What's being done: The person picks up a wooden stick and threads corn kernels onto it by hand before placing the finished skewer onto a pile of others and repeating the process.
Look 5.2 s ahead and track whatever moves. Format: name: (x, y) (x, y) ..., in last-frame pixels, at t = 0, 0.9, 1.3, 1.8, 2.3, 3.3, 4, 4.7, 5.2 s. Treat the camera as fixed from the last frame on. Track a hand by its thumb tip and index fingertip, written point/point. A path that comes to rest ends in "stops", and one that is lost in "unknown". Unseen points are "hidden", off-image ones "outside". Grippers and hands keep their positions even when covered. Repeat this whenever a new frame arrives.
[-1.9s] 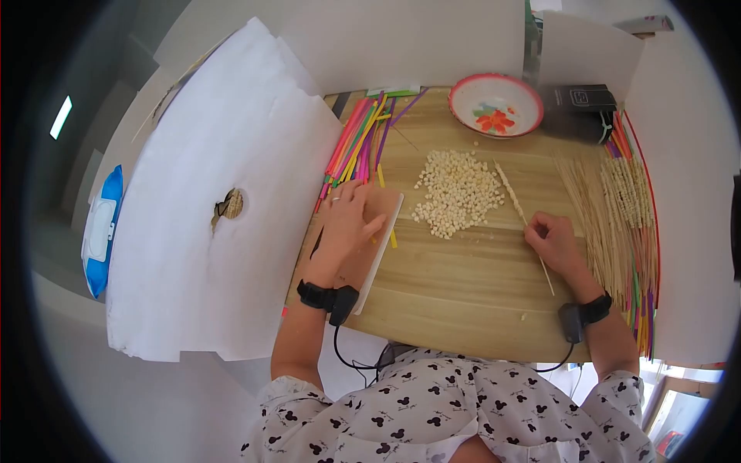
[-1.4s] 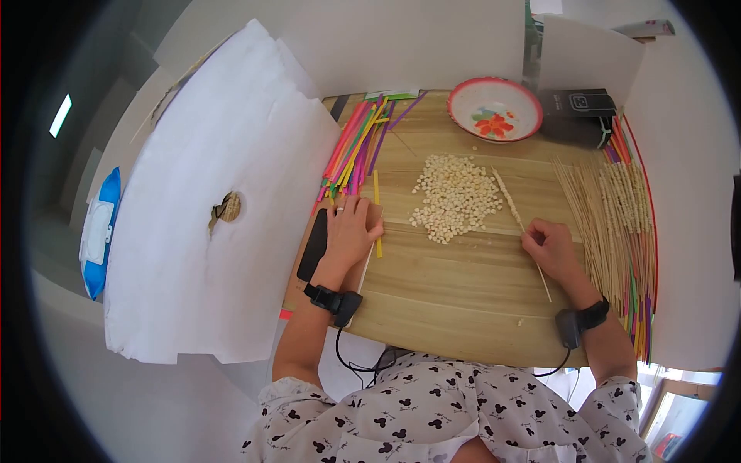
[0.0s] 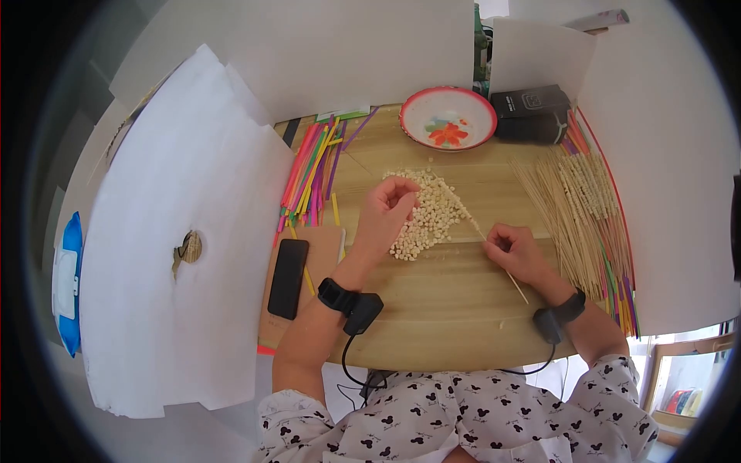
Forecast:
wooden skewer with corn kernels: (480, 234) (483, 245) (481, 246) (478, 255) (470, 253) (476, 254) (471, 255) stops
left hand: (414, 195)/(417, 192) (399, 220)/(397, 218) (410, 228)/(406, 225) (406, 230)/(403, 227) (388, 207)/(388, 206) (393, 218)/(390, 211) stops
right hand: (486, 245)/(494, 250) (485, 250)/(492, 257) (482, 254)/(490, 257) (481, 263)/(490, 266) stops

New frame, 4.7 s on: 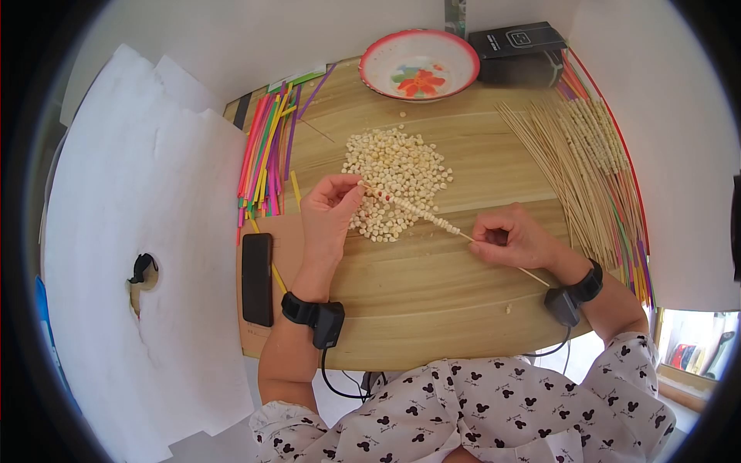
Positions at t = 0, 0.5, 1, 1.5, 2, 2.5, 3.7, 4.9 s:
left hand: (361, 188)/(359, 179) (361, 189)/(360, 182) (360, 192)/(358, 183) (359, 189)/(358, 178) (357, 190)/(357, 174) (357, 192)/(359, 174) (366, 196)/(370, 182) (382, 211)/(381, 203)

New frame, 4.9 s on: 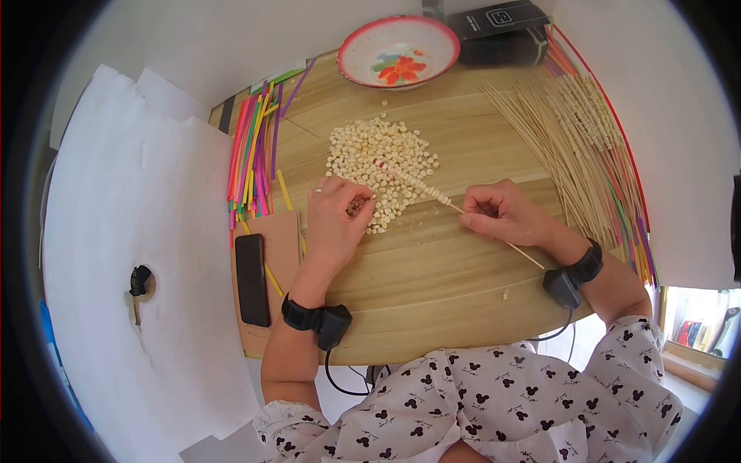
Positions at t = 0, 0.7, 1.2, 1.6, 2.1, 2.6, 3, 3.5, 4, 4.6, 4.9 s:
corn kernel: hidden (337, 172) (345, 173) (343, 172) (343, 175) (344, 176) (345, 175) (349, 177) (355, 173) hidden hidden
left hand: (368, 203)/(366, 195) (336, 175)/(335, 169) (344, 180)/(341, 167) (341, 180)/(339, 169) (341, 182)/(339, 173) (338, 183)/(337, 176) (344, 183)/(340, 174) (345, 183)/(341, 174) (350, 187)/(349, 171) (353, 185)/(352, 178) (370, 198)/(367, 190)

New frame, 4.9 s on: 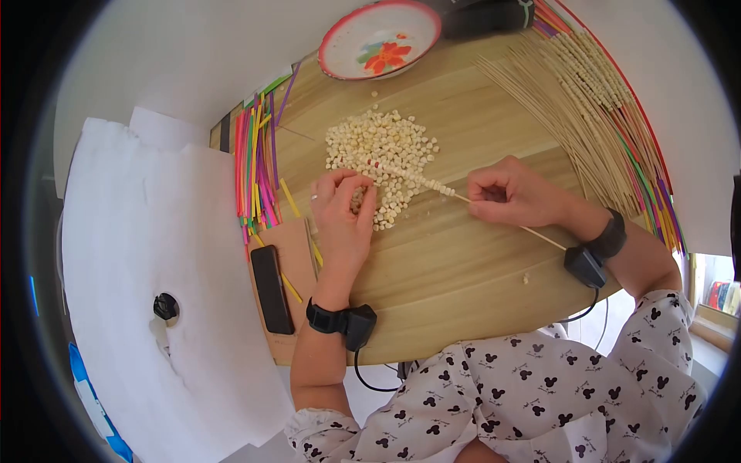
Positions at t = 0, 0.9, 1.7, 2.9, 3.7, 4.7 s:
wooden skewer with corn kernels: (467, 199) (458, 201) (456, 203) (453, 201) stops
left hand: (370, 191)/(366, 184) (335, 174)/(333, 163) stops

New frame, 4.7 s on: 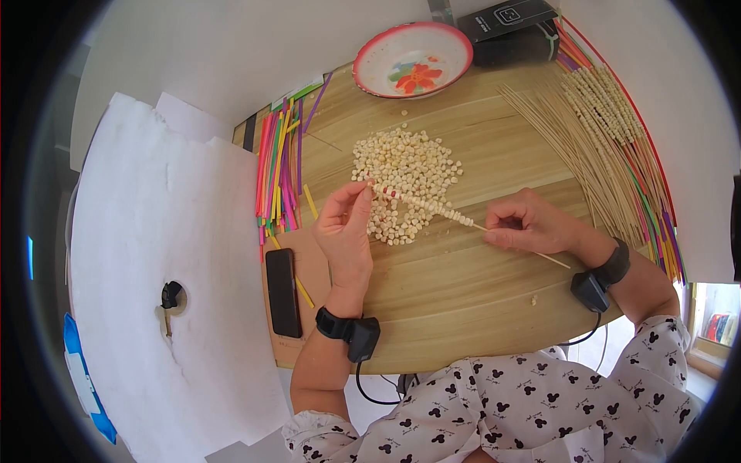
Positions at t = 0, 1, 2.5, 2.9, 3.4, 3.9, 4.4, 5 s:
wooden skewer with corn kernels: (472, 223) (473, 225) (478, 218) (486, 222) (487, 224) (483, 232) (462, 249) (458, 246)
left hand: (366, 193)/(363, 183) (370, 194)/(367, 182) (388, 209)/(385, 206) (396, 214)/(390, 211) (384, 203)/(381, 201) (344, 185)/(344, 182) (333, 188)/(336, 178) (349, 189)/(346, 181)
right hand: (490, 239)/(505, 240) (492, 238)/(504, 240) (489, 223)/(498, 228) (492, 228)/(498, 233) (493, 232)/(500, 234) (487, 240)/(497, 245) (466, 259)/(478, 265) (465, 256)/(476, 262)

